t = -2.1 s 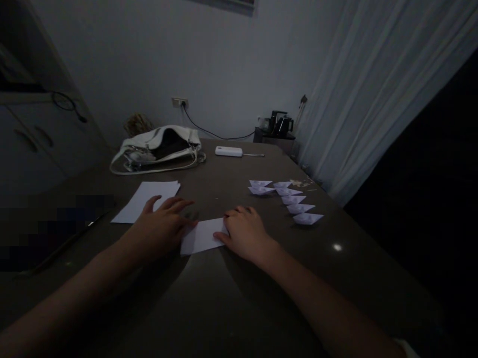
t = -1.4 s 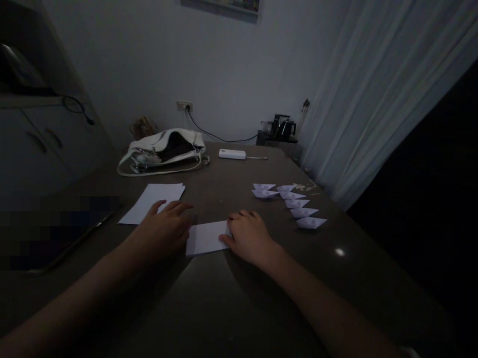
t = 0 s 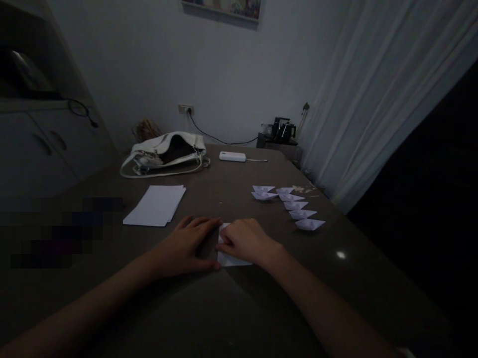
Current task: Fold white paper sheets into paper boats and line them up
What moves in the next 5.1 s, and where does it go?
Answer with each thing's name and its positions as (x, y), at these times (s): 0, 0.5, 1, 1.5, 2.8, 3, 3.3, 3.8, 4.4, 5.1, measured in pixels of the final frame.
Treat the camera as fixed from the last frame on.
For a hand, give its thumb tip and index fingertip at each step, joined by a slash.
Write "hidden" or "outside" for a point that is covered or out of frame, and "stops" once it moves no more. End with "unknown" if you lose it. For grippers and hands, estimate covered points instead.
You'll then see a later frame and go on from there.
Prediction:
folded white paper sheet: (233, 246) (232, 243) (234, 249) (233, 248) (233, 262) (232, 262) (230, 257) (225, 254) (224, 242) (201, 237)
left hand: (217, 267)/(223, 221) (208, 244)/(223, 221) (219, 268)/(224, 217) (217, 273)/(224, 220) (218, 270)/(222, 221) (217, 269)/(223, 220) (215, 260)/(221, 222) (214, 254)/(217, 232) (211, 232)/(211, 233) (201, 211)/(202, 217)
right hand: (218, 247)/(228, 246) (219, 264)/(231, 260) (224, 233)/(232, 234) (219, 245)/(229, 247) (219, 238)/(229, 239) (223, 232)/(229, 236) (221, 227)/(224, 226) (219, 247)/(216, 228) (222, 218)/(223, 206) (218, 226)/(214, 222)

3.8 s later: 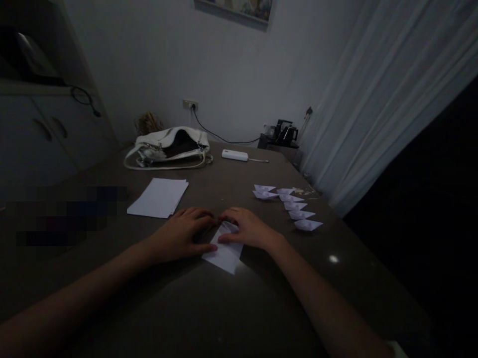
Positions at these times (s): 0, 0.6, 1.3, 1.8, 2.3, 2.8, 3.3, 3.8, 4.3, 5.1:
folded white paper sheet: (226, 248) (226, 237) (205, 229) (211, 229) (213, 228) (216, 229) (216, 230) (217, 230) (213, 227) (210, 228)
left hand: (216, 247)/(219, 226) (214, 226)/(214, 227) (206, 205)/(205, 211) (213, 216)/(213, 219) (215, 217)/(216, 210) (215, 217)/(214, 217) (215, 219)/(213, 218) (215, 218)/(213, 220) (210, 212)/(207, 221) (211, 213)/(206, 221)
right hand: (220, 241)/(218, 223) (226, 213)/(227, 202) (222, 220)/(217, 216) (219, 220)/(224, 218) (219, 214)/(219, 215) (221, 214)/(221, 217) (220, 216)/(222, 217) (220, 215)/(221, 218) (222, 209)/(223, 215) (221, 212)/(224, 222)

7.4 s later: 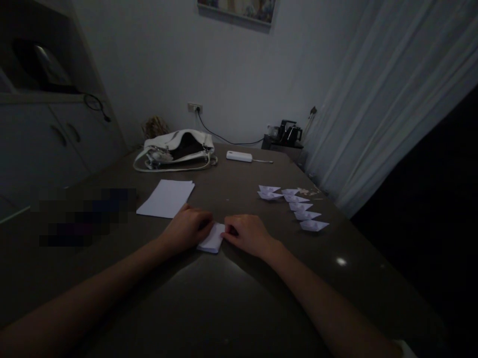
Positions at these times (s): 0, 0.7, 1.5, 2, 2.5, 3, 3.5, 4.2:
right hand: (223, 235)/(228, 233) (225, 237)/(229, 236) (224, 239)/(226, 237) (218, 256)/(224, 239) (226, 224)/(233, 224) (218, 244)/(222, 238) stops

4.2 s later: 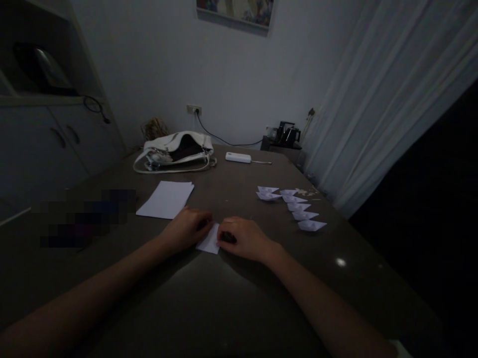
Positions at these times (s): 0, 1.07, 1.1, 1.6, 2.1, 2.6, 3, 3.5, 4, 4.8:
folded white paper sheet: (210, 238) (210, 237) (211, 237) (211, 238) (211, 238) (211, 238) (209, 239) (211, 237) (213, 235) (217, 229)
left hand: (211, 224)/(211, 226) (209, 239)/(210, 223) (208, 239)/(209, 222) (209, 240)/(211, 225) (210, 239)/(211, 225) (210, 240)/(211, 225) (210, 239)/(211, 224) (211, 239)/(211, 225) (212, 237)/(212, 222) (213, 214)/(211, 221)
right hand: (220, 244)/(221, 240) (228, 227)/(227, 228) (229, 226)/(227, 228) (225, 226)/(226, 227) (227, 224)/(227, 225) (223, 233)/(225, 232) (220, 243)/(220, 242) (227, 224)/(227, 224) (224, 226)/(227, 222) (222, 219)/(224, 224)

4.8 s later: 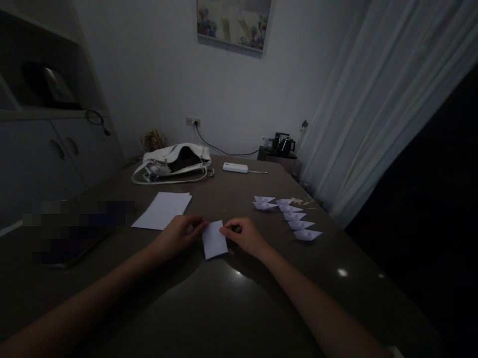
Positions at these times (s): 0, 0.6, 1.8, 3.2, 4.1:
left hand: (210, 225)/(208, 232) (214, 225)/(221, 217) (215, 230)/(211, 225) (212, 245)/(220, 246) (213, 247)/(218, 247)
right hand: (219, 229)/(221, 234) (219, 229)/(220, 236) (217, 235)/(221, 239) (221, 240)/(218, 231) (221, 239)/(217, 233)

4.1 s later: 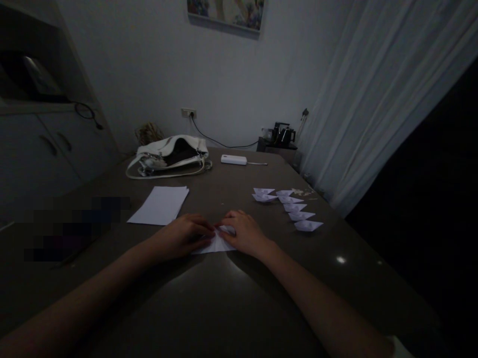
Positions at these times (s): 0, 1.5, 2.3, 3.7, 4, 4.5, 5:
left hand: (211, 241)/(217, 241) (207, 233)/(206, 232) (208, 225)/(204, 221) (213, 225)/(209, 225) (218, 224)/(209, 223) (197, 245)/(191, 237) (210, 238)/(214, 233)
right hand: (219, 232)/(215, 226) (214, 240)/(216, 229) (214, 241)/(216, 229) (214, 241)/(221, 220) (215, 241)/(221, 220) (215, 241)/(221, 222) (227, 227)/(236, 225)

